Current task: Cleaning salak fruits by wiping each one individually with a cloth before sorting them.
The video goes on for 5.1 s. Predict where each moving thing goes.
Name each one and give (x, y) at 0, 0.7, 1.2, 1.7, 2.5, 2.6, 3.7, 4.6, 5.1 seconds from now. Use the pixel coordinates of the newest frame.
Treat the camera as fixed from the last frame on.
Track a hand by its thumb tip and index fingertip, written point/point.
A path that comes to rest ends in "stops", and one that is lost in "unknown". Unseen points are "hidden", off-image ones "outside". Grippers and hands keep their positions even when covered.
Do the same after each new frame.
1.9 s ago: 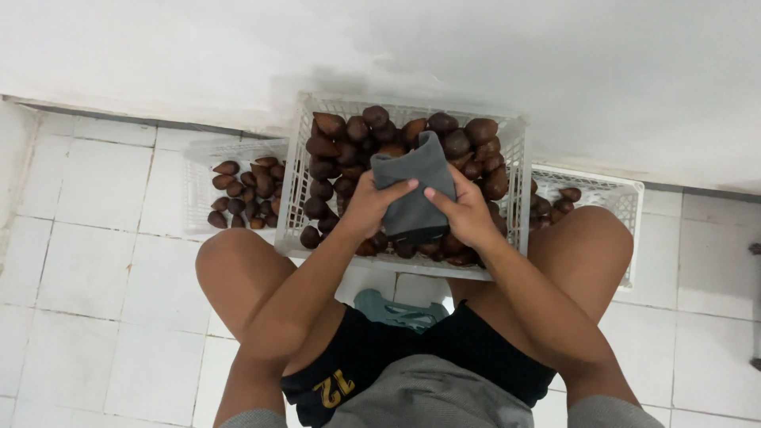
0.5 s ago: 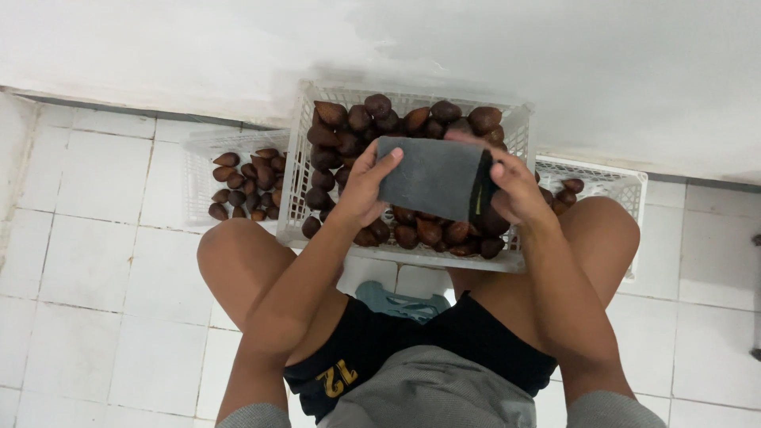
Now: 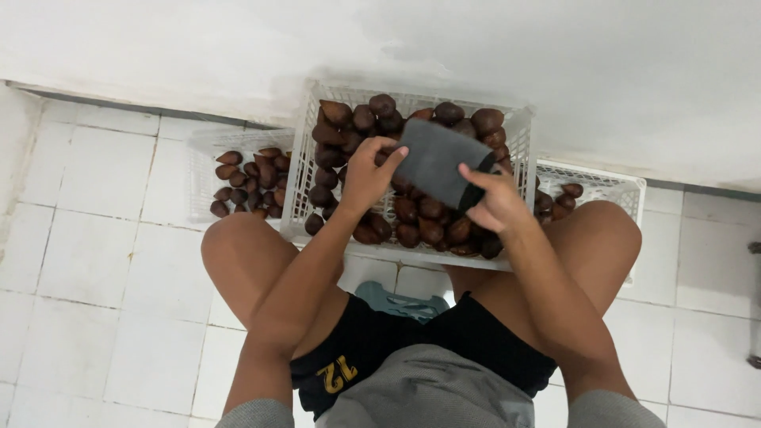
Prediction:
gray cloth with black edge: (442, 163) (533, 135) (527, 135) (427, 173) (438, 182) (438, 181) (429, 171) (442, 177) (424, 171)
brown salak fruit: hidden (425, 166) (431, 162) (404, 173) (406, 166) (410, 171) (417, 193) (426, 187) (410, 193)
left hand: (405, 148)/(398, 147) (428, 171)/(406, 172) (430, 174)/(424, 155) (412, 192)/(410, 157) (410, 176)/(405, 151) (418, 184)/(408, 157) (427, 203)/(421, 178) (431, 204)/(425, 174) (429, 196)/(413, 180)
right hand: (465, 170)/(462, 152) (538, 141)/(552, 101) (530, 142)/(542, 104) (439, 209)/(427, 148) (435, 199)/(442, 146) (431, 198)/(444, 149) (429, 185)/(427, 155) (461, 143)/(435, 147) (419, 189)/(421, 154)

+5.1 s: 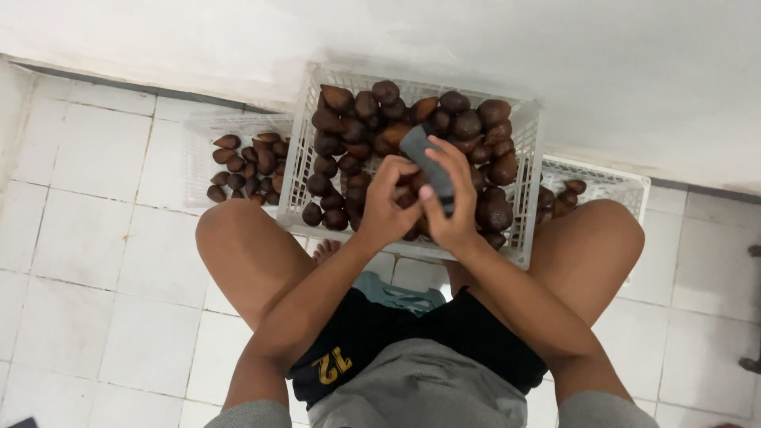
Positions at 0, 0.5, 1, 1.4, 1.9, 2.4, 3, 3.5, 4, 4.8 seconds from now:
gray cloth with black edge: (429, 164) (454, 175) (424, 171) (438, 171) (467, 152) (445, 164) (451, 177) (432, 169) (449, 177) (445, 167)
brown salak fruit: (414, 185) (426, 172) (413, 189) (430, 182) (424, 173) (428, 174) (436, 179) (420, 191) (436, 193) (430, 169)
left hand: (433, 190)/(418, 173) (429, 183)/(424, 162) (410, 172)/(422, 167) (433, 196)/(433, 171) (422, 182)/(424, 146) (435, 191)/(426, 150) (431, 191)/(439, 158) (422, 176)/(424, 175) (437, 210)/(439, 172) (433, 184)/(421, 153)
right hand: (424, 182)/(427, 146) (490, 137)/(455, 135) (420, 218)/(421, 177) (462, 156)/(441, 144) (502, 162)/(491, 124) (450, 179)/(450, 143) (471, 142)/(438, 146) (424, 219)/(428, 177) (461, 159)/(436, 154) (485, 146)/(447, 148)

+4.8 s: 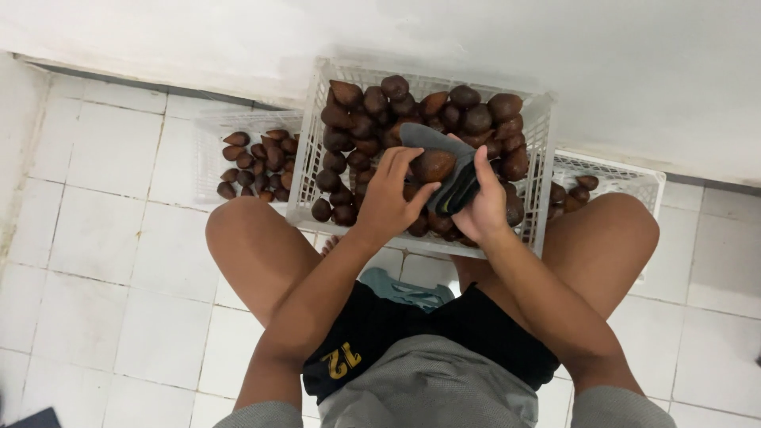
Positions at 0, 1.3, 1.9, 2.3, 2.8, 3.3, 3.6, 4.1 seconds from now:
gray cloth with black edge: (449, 164) (453, 157) (446, 156) (461, 143) (449, 159) (433, 158) (448, 168) (438, 166)
brown salak fruit: (434, 165) (419, 163) (439, 185) (412, 157) (436, 170) (419, 172) (441, 172) (427, 185)
left hand: (437, 181)/(425, 149) (420, 166)/(421, 142) (440, 192)/(441, 165) (409, 160)/(410, 137) (434, 181)/(428, 155) (428, 182)/(420, 157) (443, 185)/(434, 155) (431, 194)/(430, 171)
right hand: (490, 142)/(451, 144) (476, 145)/(469, 142) (455, 141)/(467, 143) (458, 178)/(476, 128) (477, 143)/(458, 146) (431, 188)/(435, 144) (477, 149)/(453, 153) (444, 177)/(439, 149)

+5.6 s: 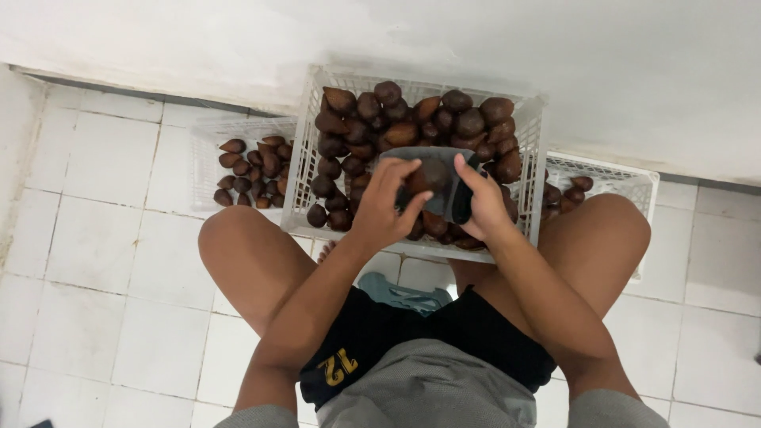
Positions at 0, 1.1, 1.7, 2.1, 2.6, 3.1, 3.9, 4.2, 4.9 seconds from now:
gray cloth with black edge: (440, 176) (435, 166) (433, 168) (434, 165) (435, 167) (430, 165) (435, 158) (433, 161) (428, 160)
brown salak fruit: (428, 178) (412, 169) (405, 162) (416, 175) (429, 189) (409, 168) (433, 186) (407, 162) (404, 163)
left hand: (428, 190)/(420, 161) (429, 185)/(411, 144) (418, 178)/(400, 141) (435, 190)/(412, 163) (441, 210)/(424, 172) (417, 174)/(406, 168) (441, 206)/(433, 168) (420, 177)/(406, 150) (414, 176)/(400, 150)
right hand: (466, 163)/(449, 162) (439, 180)/(441, 145) (440, 190)/(436, 153) (446, 183)/(438, 148) (450, 179)/(439, 149) (439, 185)/(432, 148) (449, 175)/(444, 147) (441, 187)/(439, 151) (430, 190)/(431, 153)

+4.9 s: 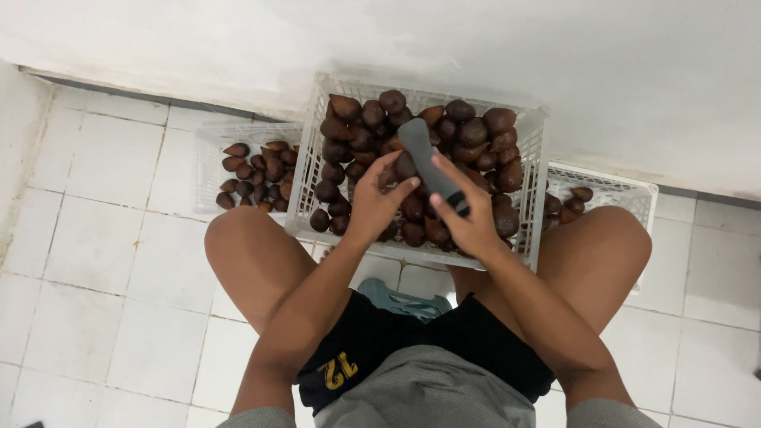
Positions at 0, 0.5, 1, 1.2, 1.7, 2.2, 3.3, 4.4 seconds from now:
gray cloth with black edge: (430, 164) (436, 160) (429, 163) (440, 171) (439, 165) (455, 162) (431, 191) (442, 171)
brown salak fruit: (407, 168) (425, 181) (416, 181) (423, 179) (425, 182) (394, 157) (412, 168) (441, 181)
left hand: (417, 180)/(402, 154) (432, 201)/(426, 162) (428, 195)/(419, 162) (430, 192)/(412, 168) (431, 194)/(408, 173) (400, 160)/(381, 149) (412, 170)/(406, 146) (416, 188)/(415, 185)
right hand: (432, 194)/(434, 157) (447, 179)/(446, 148) (432, 193)/(433, 156) (448, 170)/(437, 155) (455, 180)/(444, 160) (487, 156)/(471, 151) (456, 170)/(441, 167) (461, 176)/(456, 154)

